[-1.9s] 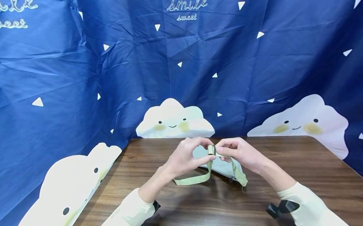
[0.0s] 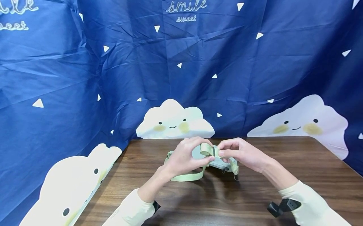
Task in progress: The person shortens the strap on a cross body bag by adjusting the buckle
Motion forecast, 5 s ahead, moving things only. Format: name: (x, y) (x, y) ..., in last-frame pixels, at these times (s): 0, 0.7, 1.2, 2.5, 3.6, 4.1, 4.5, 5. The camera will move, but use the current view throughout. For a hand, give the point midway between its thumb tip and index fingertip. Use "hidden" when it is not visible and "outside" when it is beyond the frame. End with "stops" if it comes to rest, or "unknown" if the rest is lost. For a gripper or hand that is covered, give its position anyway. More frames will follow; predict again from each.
light green cross body bag: (214, 161) (215, 158) (216, 156) (211, 158) (209, 155) stops
right hand: (223, 155) (231, 148) (237, 142) (222, 153) (224, 153) (219, 152) stops

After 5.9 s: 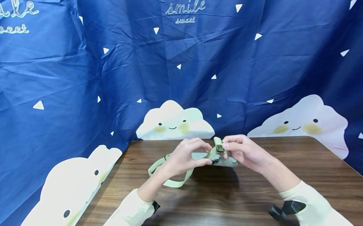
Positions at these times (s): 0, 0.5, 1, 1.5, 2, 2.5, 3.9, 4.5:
light green cross body bag: (212, 158) (215, 158) (213, 157) (210, 158) (210, 158) (209, 158) (218, 158) (221, 157)
left hand: (215, 156) (208, 154) (217, 150) (215, 148) (217, 151) (214, 147) (213, 154) (194, 134)
right hand: (227, 149) (238, 139) (223, 148) (221, 150) (219, 150) (217, 154) (226, 141) (245, 131)

